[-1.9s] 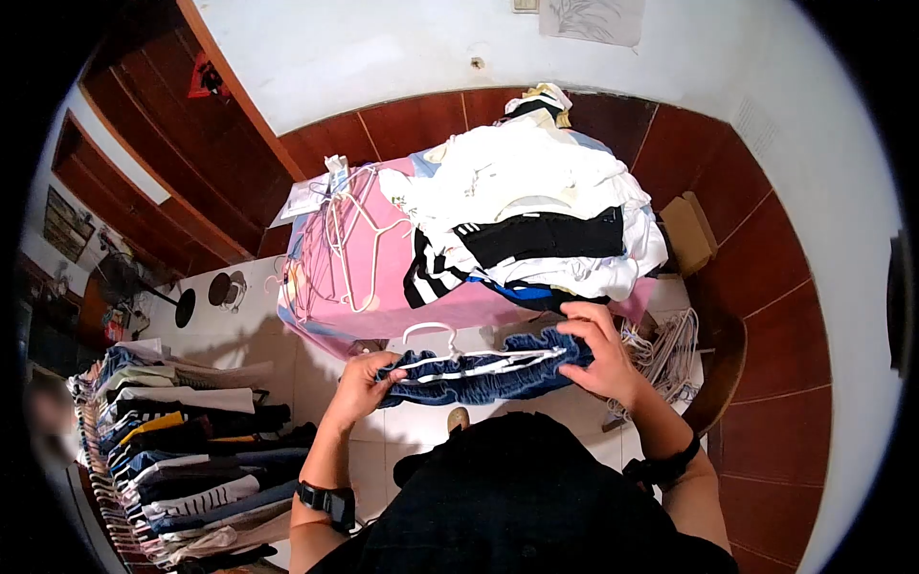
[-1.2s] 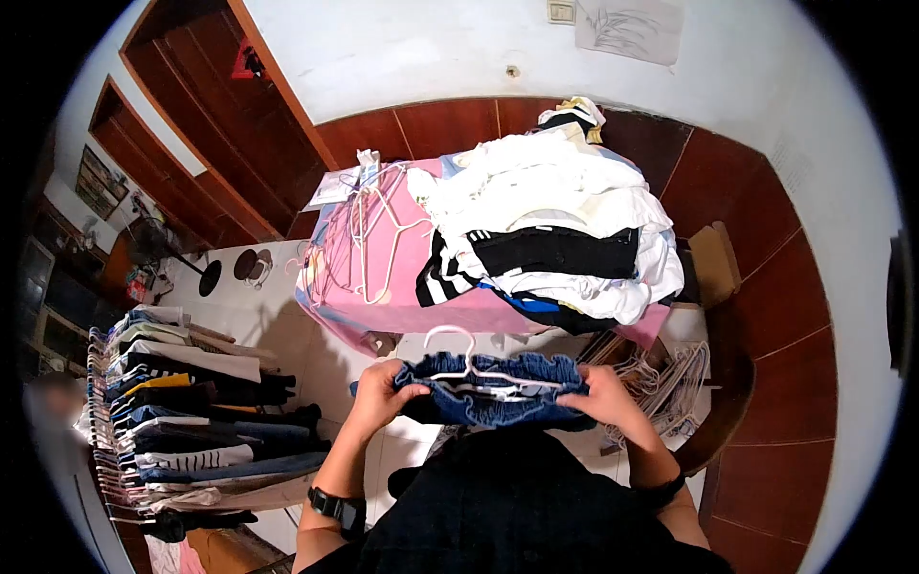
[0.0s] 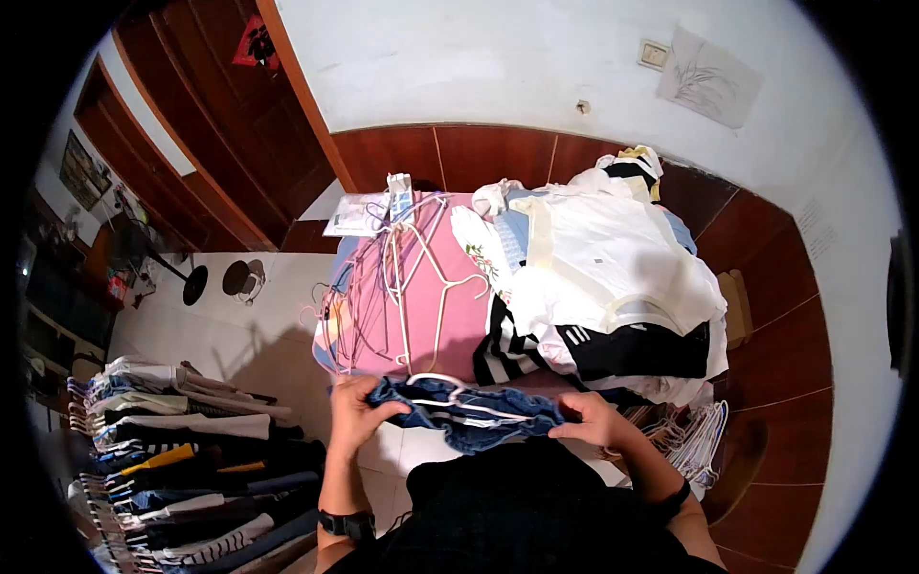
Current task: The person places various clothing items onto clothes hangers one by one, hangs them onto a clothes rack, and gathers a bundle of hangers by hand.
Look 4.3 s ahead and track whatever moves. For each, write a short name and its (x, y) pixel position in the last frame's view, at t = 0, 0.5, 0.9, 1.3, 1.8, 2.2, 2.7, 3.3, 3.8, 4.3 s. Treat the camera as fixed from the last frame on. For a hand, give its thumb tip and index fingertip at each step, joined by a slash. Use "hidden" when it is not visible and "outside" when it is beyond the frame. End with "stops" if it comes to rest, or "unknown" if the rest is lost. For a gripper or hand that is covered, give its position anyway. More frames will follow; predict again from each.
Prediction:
blue denim shorts: (467, 416) (382, 381) (372, 400) (363, 453) (372, 435) (373, 391) (380, 385) (416, 328) (388, 312) (388, 312)
pale pink plastic hanger: (457, 405) (348, 351) (325, 377) (319, 448) (328, 416) (350, 371) (346, 355) (428, 246) (417, 247) (417, 247)
cream plastic hanger: (427, 294) (427, 294) (427, 294) (426, 294) (439, 307) (433, 298) (491, 260) (608, 297) (748, 321) (760, 313)
left hand: (409, 406)/(374, 398) (314, 334)/(299, 332) (286, 326)/(275, 326) (282, 393)/(258, 388) (286, 379)/(276, 378) (320, 339)/(304, 329) (318, 327)/(308, 322) (429, 241)/(421, 221) (602, 315)/(600, 300) (679, 330)/(692, 320)
right hand: (550, 424)/(551, 407) (503, 369)/(502, 364) (476, 362)/(481, 363) (431, 344)/(446, 336) (470, 340)/(470, 341) (455, 332)/(453, 337) (504, 313)/(506, 311) (617, 331)/(636, 302) (748, 344)/(740, 334) (751, 320)/(758, 308)

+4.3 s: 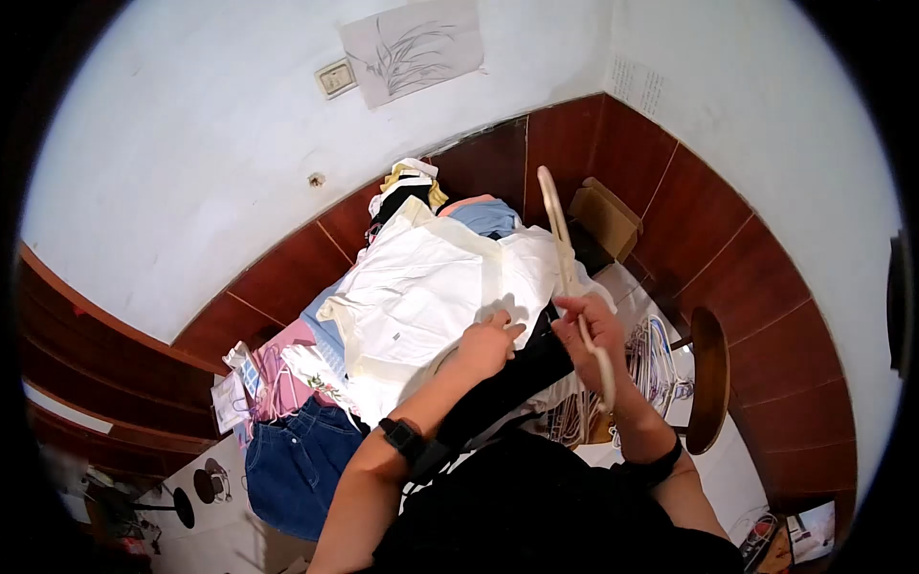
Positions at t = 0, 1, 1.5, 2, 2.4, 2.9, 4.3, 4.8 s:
cream plastic hanger: (577, 287) (503, 328) (524, 518) outside outside (672, 573) outside outside
white and cream T-shirt: (431, 301) (432, 327) (445, 397) (491, 471) (556, 505) (539, 523) (451, 527) (448, 533)
left hand: (508, 351)/(516, 331) (388, 273)/(387, 287) (322, 465)/(315, 474) (368, 558)/(341, 548) outside outside outside/(422, 570) outside/(427, 566)
right hand: (556, 322)/(559, 300) (467, 378)/(478, 344) (546, 471)/(535, 461) outside (715, 549)/(707, 556) (652, 538)/(643, 535) (653, 537)/(671, 525) outside

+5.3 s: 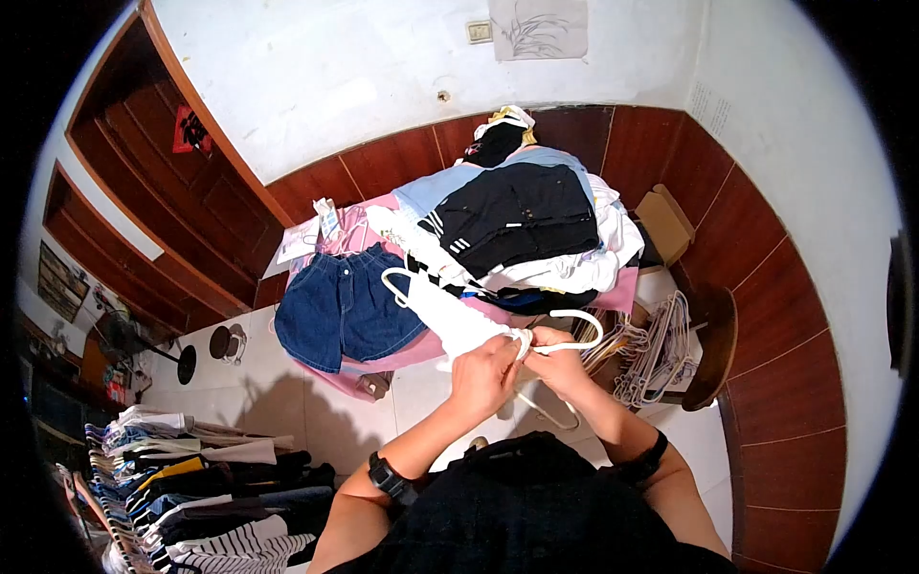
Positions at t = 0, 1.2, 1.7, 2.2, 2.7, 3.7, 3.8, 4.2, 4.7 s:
cream plastic hanger: (495, 342) (595, 318) (495, 321) (470, 323) (469, 316) (465, 301) (459, 299) (481, 327) (428, 381)
white and cream T-shirt: (459, 330) (520, 354) (531, 364) (518, 357) (501, 346) (520, 345) (523, 341) (506, 368) (460, 405)
left hand: (520, 356)/(522, 344) (529, 315)/(531, 295) (462, 328)/(449, 315) (458, 336)/(452, 334) (399, 302)/(400, 299) (396, 322)/(395, 315) (390, 324)/(390, 317) (401, 346)/(398, 332) (368, 406)/(361, 403)
right hand: (514, 347)/(512, 343) (576, 338)/(576, 327) (622, 340)/(618, 324) (580, 317)/(575, 296) (592, 318)/(591, 307) (638, 302)/(641, 272) (639, 318)/(639, 288) (612, 333)/(609, 320) (541, 372)/(540, 366)

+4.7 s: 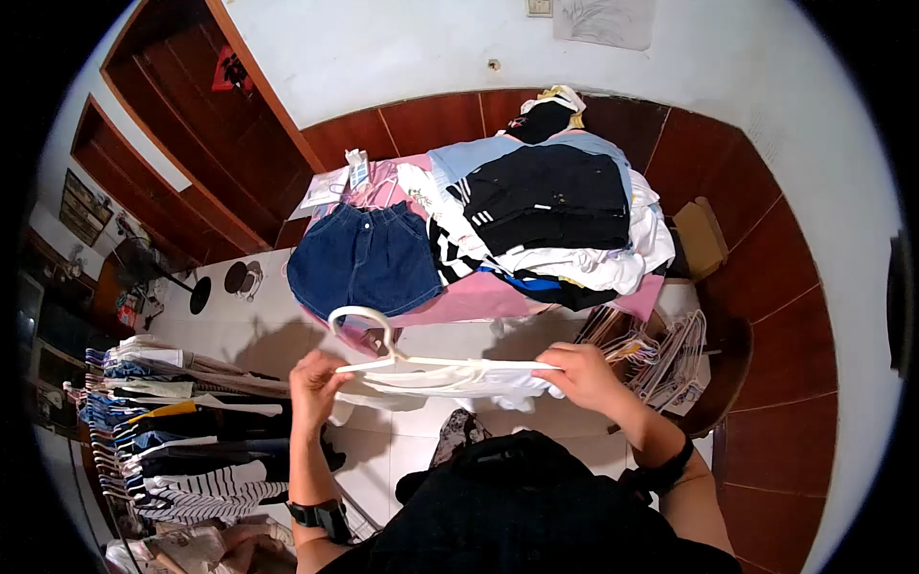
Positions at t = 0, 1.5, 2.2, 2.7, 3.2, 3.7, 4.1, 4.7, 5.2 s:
cream plastic hanger: (402, 362) (356, 214) stops
white and cream T-shirt: (445, 386) (368, 269) stops
bundle of multicolored hangers: (672, 362) (672, 362) (672, 362) (672, 362) (671, 369) (662, 380) (675, 366) (669, 342) (679, 333)
left hand: (353, 369)/(346, 364) (363, 236)/(358, 217) (466, 318)/(470, 291) (508, 357)/(511, 335) (509, 372)/(508, 352) (513, 374)/(510, 355) (514, 371)/(510, 351) (513, 372)/(507, 351) (527, 358)/(519, 335)
right hand: (537, 370)/(537, 363) (444, 281)/(450, 281) (601, 342)/(607, 343) (666, 394)/(674, 404) (663, 396)/(670, 405) (656, 407)/(659, 411) (666, 389)/(665, 391) (655, 368)/(653, 372) (676, 365)/(676, 369)

